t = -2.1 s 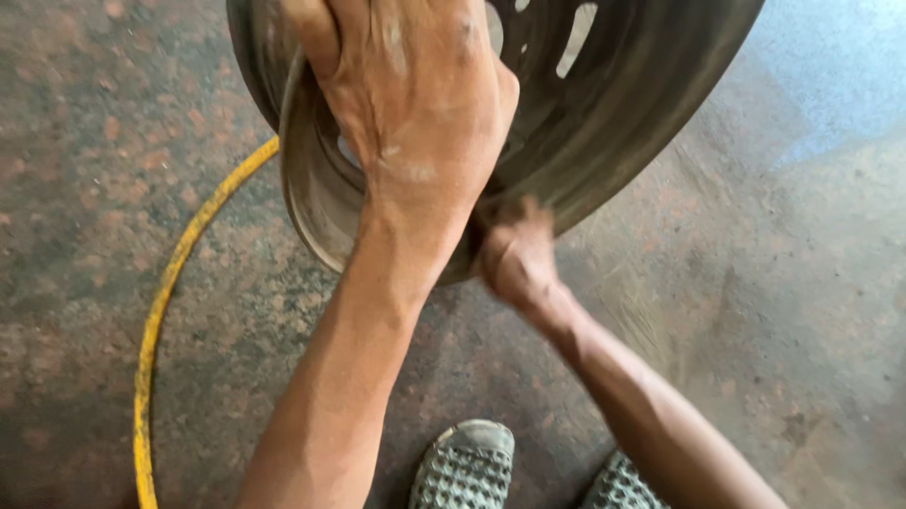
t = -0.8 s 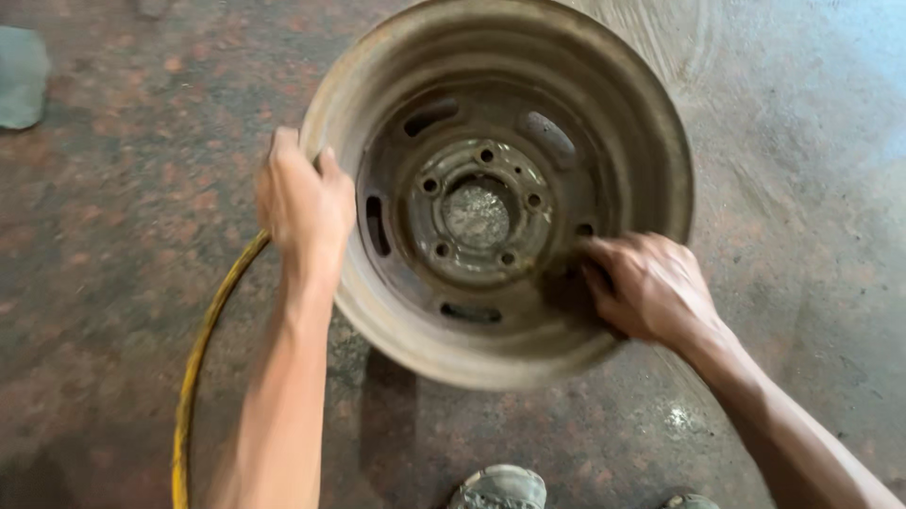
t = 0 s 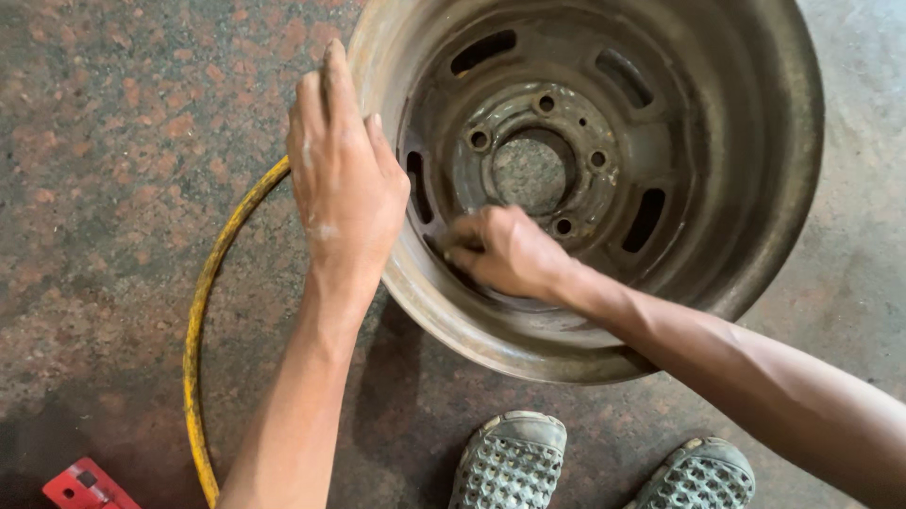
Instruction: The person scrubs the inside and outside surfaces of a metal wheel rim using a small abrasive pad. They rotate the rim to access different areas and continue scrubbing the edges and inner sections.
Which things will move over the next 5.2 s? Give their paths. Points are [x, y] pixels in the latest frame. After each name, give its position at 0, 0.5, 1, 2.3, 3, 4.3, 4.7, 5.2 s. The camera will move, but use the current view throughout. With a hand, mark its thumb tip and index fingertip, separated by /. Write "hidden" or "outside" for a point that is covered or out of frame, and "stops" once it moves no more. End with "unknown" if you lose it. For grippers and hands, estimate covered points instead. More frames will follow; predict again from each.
small brown abrasive pad: [444, 246] [430, 266] [456, 289] [388, 139] [390, 157] [399, 200] [397, 195] [419, 307]
left hand: [371, 120]/[329, 44] [348, 112]/[342, 58] [340, 109]/[327, 53] [328, 117]/[326, 78] [331, 119]/[330, 82] [334, 114]/[330, 77] [336, 106]/[338, 75] [320, 100]/[341, 75]
right hand: [460, 250]/[447, 240] [451, 286]/[436, 272] [430, 268]/[440, 266] [382, 155]/[390, 156] [385, 176]/[389, 175] [398, 211]/[408, 219] [390, 186]/[396, 186] [397, 271]/[415, 275]

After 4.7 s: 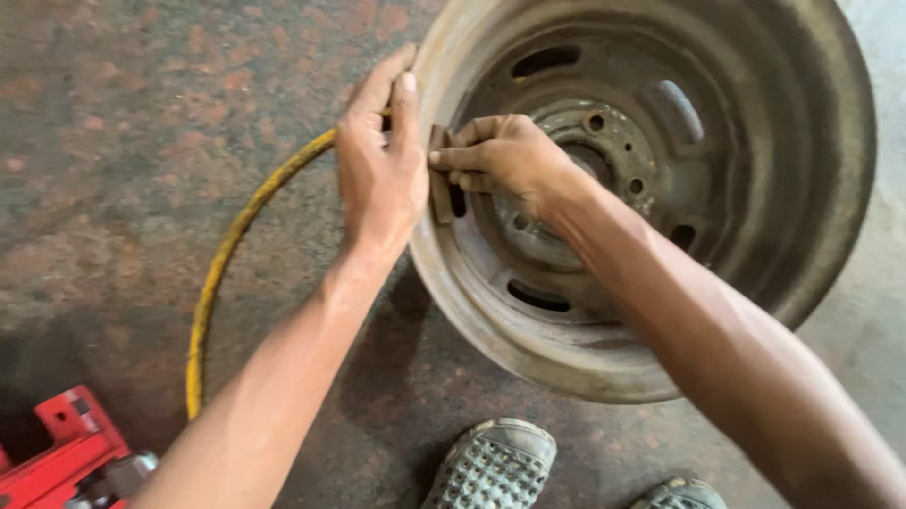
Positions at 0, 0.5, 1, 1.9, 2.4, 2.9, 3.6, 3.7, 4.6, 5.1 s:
metal wheel rim: [634, 167] [617, 162] [608, 161] [630, 153] [611, 156] [605, 153] [603, 149] [604, 142] [608, 139] [602, 150]
small brown abrasive pad: [440, 177] [454, 289] [415, 215] [439, 92] [429, 232] [408, 158] [402, 143] [405, 161] [466, 286] [436, 255]
left hand: [406, 77]/[410, 47] [390, 68]/[412, 48] [386, 79]/[406, 55] [412, 85]/[431, 65] [406, 69]/[418, 57] [395, 63]/[412, 47] [388, 62]/[402, 41] [390, 61]/[403, 38] [393, 59]/[410, 63] [396, 59]/[413, 66]
right hand: [436, 166]/[439, 168] [438, 249]/[453, 257] [411, 185]/[438, 195] [442, 56]/[447, 77] [418, 170]/[435, 188] [402, 141]/[409, 147] [399, 127]/[416, 146] [399, 140]/[419, 162] [431, 262]/[460, 262] [404, 207]/[414, 209]

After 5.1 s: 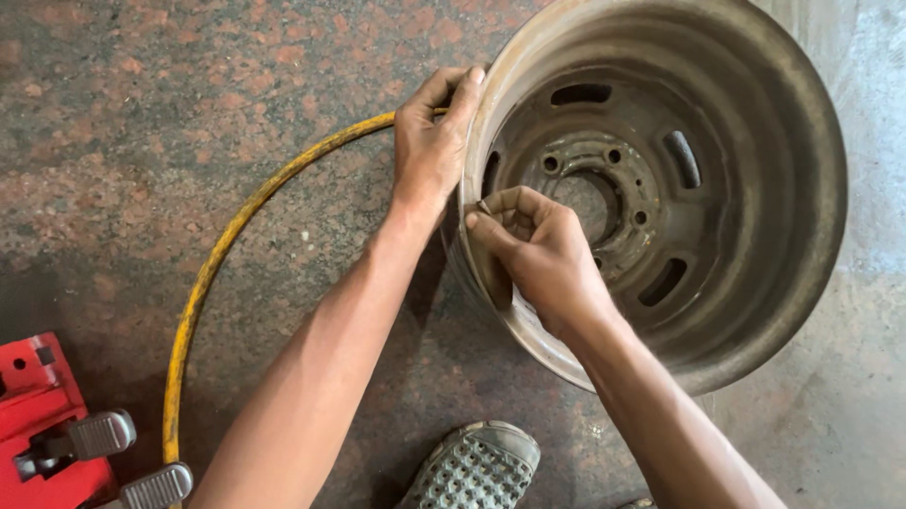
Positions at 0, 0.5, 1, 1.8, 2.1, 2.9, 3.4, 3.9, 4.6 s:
metal wheel rim: [648, 195] [648, 188] [653, 182] [658, 193] [654, 196] [657, 201] [658, 199] [662, 196] [672, 191]
small brown abrasive pad: [490, 262] [483, 167] [477, 198] [500, 105] [509, 93] [504, 89] [552, 42] [534, 71] [626, 19]
left hand: [480, 76]/[489, 85] [476, 78]/[488, 83] [472, 75]/[483, 73] [474, 82]/[485, 84] [471, 84]/[484, 85] [475, 82]/[484, 88] [472, 86]/[482, 90] [480, 90]/[484, 90] [498, 87]/[493, 79]
right hand: [470, 211]/[475, 214] [475, 136]/[483, 149] [473, 140]/[478, 150] [509, 70]/[514, 81] [521, 45]/[525, 56] [544, 29]/[548, 41] [585, 4]/[583, 18] [565, 28]/[570, 36] [617, 26]/[617, 8]

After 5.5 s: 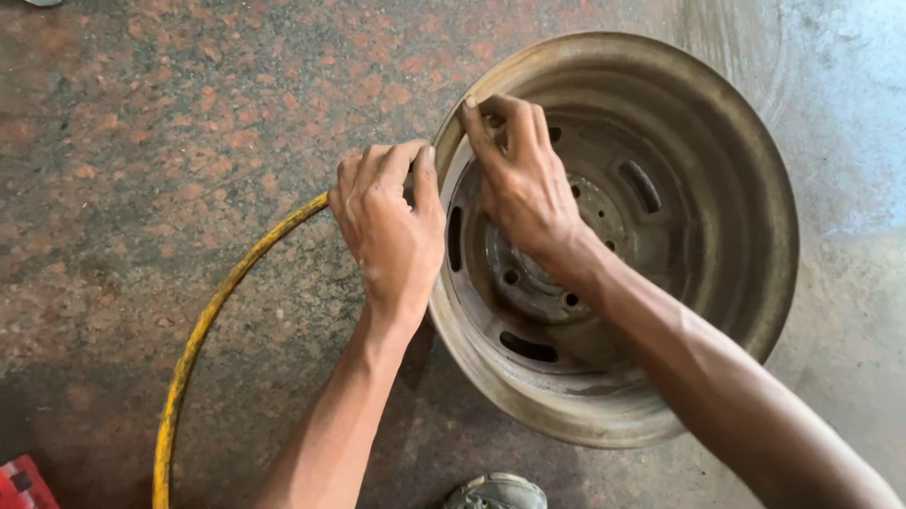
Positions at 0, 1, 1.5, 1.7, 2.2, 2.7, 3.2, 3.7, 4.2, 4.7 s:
small brown abrasive pad: [486, 116] [478, 96] [535, 78] [542, 68] [486, 93] [493, 89] [554, 52] [498, 86] [585, 66] [452, 140]
left hand: [428, 149]/[421, 144] [427, 151]/[420, 135] [429, 150]/[424, 136] [429, 148]/[424, 135] [434, 146]/[429, 134] [430, 144]/[428, 130] [430, 144]/[425, 132] [429, 141]/[426, 129] [426, 142]/[422, 130] [421, 135]/[419, 125]
right hand: [495, 163]/[464, 97] [497, 113]/[485, 73] [528, 93]/[528, 47] [526, 92]/[521, 43] [515, 110]/[517, 64] [517, 116]/[524, 55] [551, 93]/[558, 31] [522, 112]/[519, 54] [572, 77]/[595, 29] [473, 163]/[455, 104]

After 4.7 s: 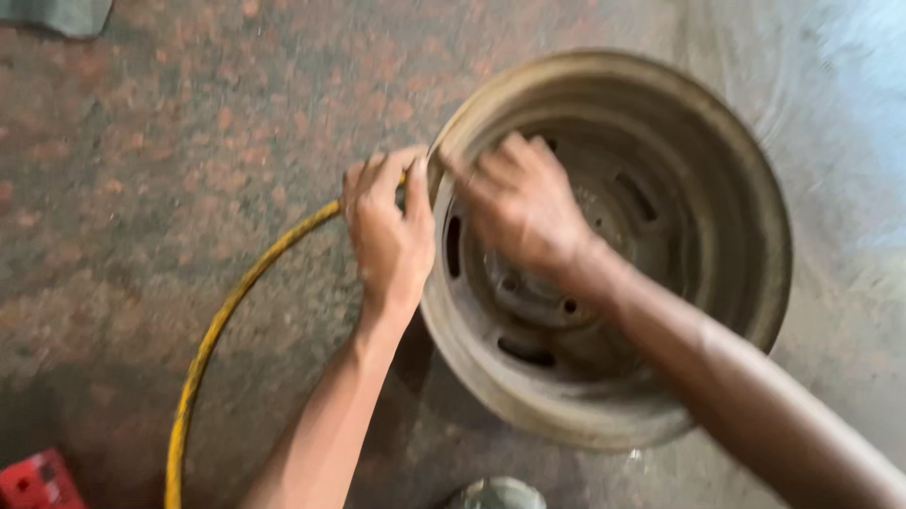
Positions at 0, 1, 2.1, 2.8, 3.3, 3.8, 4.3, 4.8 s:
metal wheel rim: [604, 246] [595, 238] [594, 235] [593, 236] [595, 235] [588, 231] stops
small brown abrasive pad: [449, 167] [441, 236] [489, 364] [468, 334] [464, 330] [477, 354] [473, 347] [480, 358]
left hand: [420, 163]/[418, 154] [416, 158]/[418, 161] [428, 149]/[431, 160] [425, 149]/[426, 164] [431, 144]/[439, 156] [426, 143]/[434, 146] [429, 136]/[437, 137] [424, 134]/[433, 138]
right hand: [469, 188]/[451, 135] [461, 266]/[426, 234] [513, 400]/[481, 354] [455, 311]/[469, 309] [453, 312]/[466, 300] [457, 319]/[465, 307] [454, 303]/[470, 304] [453, 313]/[465, 312]

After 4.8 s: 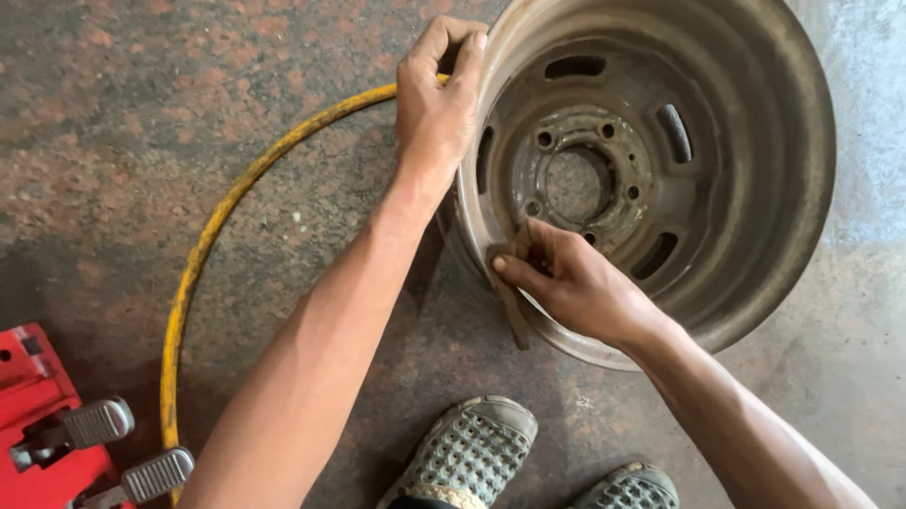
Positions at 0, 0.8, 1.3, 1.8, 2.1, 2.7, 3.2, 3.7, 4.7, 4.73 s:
metal wheel rim: [640, 173] [652, 178] [645, 176] [646, 174] [653, 183] [646, 192] [644, 190] [648, 187] [655, 181] [656, 181]
small brown abrasive pad: [508, 294] [490, 245] [484, 257] [496, 276] [491, 233] [552, 349] [579, 371] [585, 268] [585, 333] [581, 339]
left hand: [481, 36]/[489, 44] [487, 51]/[496, 53] [481, 50]/[485, 52] [489, 47]/[489, 60] [491, 55]/[489, 65] [488, 50]/[485, 40] [487, 52]/[478, 61] [492, 47]/[479, 53] [494, 32]/[465, 51] [494, 31]/[466, 47]
right hand: [487, 243]/[497, 245] [483, 214]/[496, 220] [481, 215]/[503, 230] [480, 222]/[502, 232] [480, 209]/[495, 206] [528, 319]/[543, 316] [540, 343]/[562, 344] [572, 255]/[572, 247] [555, 344]/[582, 341] [558, 349]/[586, 343]

